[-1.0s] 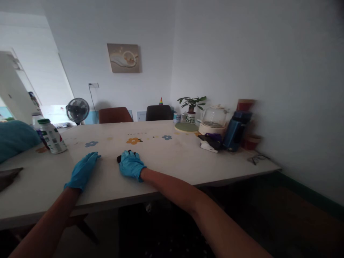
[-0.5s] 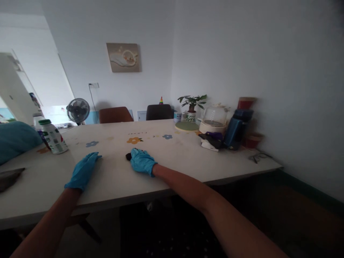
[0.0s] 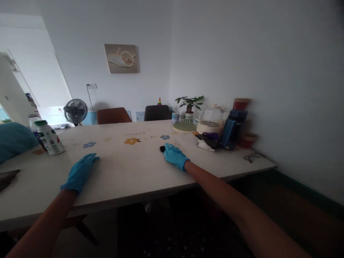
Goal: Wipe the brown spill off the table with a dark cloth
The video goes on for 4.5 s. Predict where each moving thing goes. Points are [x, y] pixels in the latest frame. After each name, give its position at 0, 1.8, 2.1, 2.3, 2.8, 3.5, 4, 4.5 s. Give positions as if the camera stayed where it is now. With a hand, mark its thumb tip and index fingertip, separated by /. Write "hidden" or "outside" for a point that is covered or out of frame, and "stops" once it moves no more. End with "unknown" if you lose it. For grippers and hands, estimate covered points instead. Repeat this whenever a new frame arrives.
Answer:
dark cleaning cloth: [163, 149] [156, 144] [152, 142] [145, 142] [113, 154] [149, 144] [148, 150] [139, 159]
right hand: [165, 152]/[162, 148] [158, 147]/[156, 144] [152, 146]/[151, 144] [145, 147]/[143, 144] [114, 159]/[113, 157] [151, 147]/[149, 145] [150, 153]/[148, 151] [143, 156]/[138, 152]

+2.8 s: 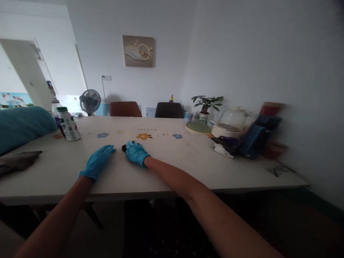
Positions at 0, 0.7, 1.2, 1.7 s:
dark cleaning cloth: [125, 148] [160, 141] [159, 147] [150, 155]
right hand: [125, 153]/[124, 150] [162, 144]/[160, 143] [161, 151]/[159, 148] [154, 153]/[148, 148]

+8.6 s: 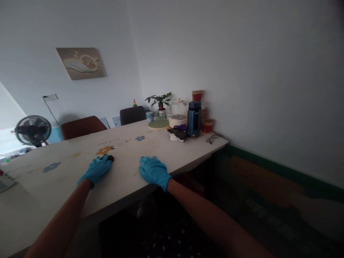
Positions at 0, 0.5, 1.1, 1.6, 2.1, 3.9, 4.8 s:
dark cleaning cloth: [110, 158] [134, 154] [100, 163] [87, 168] [96, 164] [91, 169] [129, 159]
left hand: [113, 161]/[108, 160] [135, 157]/[132, 151] [96, 163]/[93, 164] [84, 169]/[81, 170] [96, 164]/[92, 165] [89, 170]/[88, 167] [98, 165]/[105, 156]

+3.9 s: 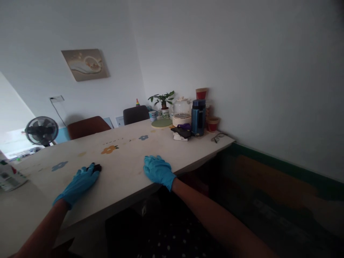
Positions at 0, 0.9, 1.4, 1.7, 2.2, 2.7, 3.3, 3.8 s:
dark cleaning cloth: [97, 168] [133, 159] [129, 158] [115, 164] [97, 176] [136, 149] [143, 147] [105, 169]
left hand: [94, 169]/[94, 166] [103, 164]/[110, 156] unknown
right hand: [146, 166]/[142, 162] [143, 165]/[139, 158] [127, 165]/[129, 159] [109, 170]/[115, 166] [97, 179]/[98, 177] [139, 151]/[137, 147] [144, 150]/[142, 149] [103, 174]/[107, 170]

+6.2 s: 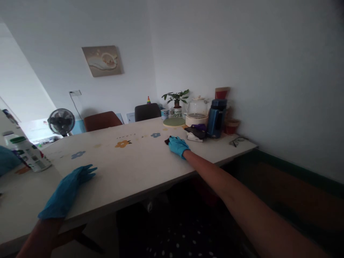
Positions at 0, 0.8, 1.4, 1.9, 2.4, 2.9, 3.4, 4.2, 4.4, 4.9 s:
dark cleaning cloth: [168, 141] [157, 146] [144, 152] [128, 158] [111, 166] [109, 167] [120, 158] [145, 147] [149, 146] [154, 144]
right hand: [171, 144]/[168, 140] [160, 151]/[157, 148] [145, 156]/[144, 153] [128, 163]/[130, 159] [111, 172]/[114, 166] [110, 171]/[112, 167] [122, 161]/[120, 156] [148, 149]/[145, 144] [152, 148]/[149, 143] [157, 146]/[155, 142]

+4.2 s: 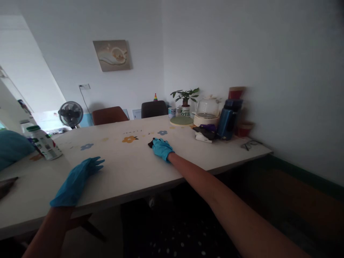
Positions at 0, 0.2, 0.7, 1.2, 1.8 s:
dark cleaning cloth: [151, 144] [156, 143] [160, 142] [163, 142] [165, 141]
right hand: [154, 146]/[152, 141] [158, 145]/[156, 140] [163, 144]/[161, 140] [167, 144]/[164, 140] [168, 145]/[167, 141]

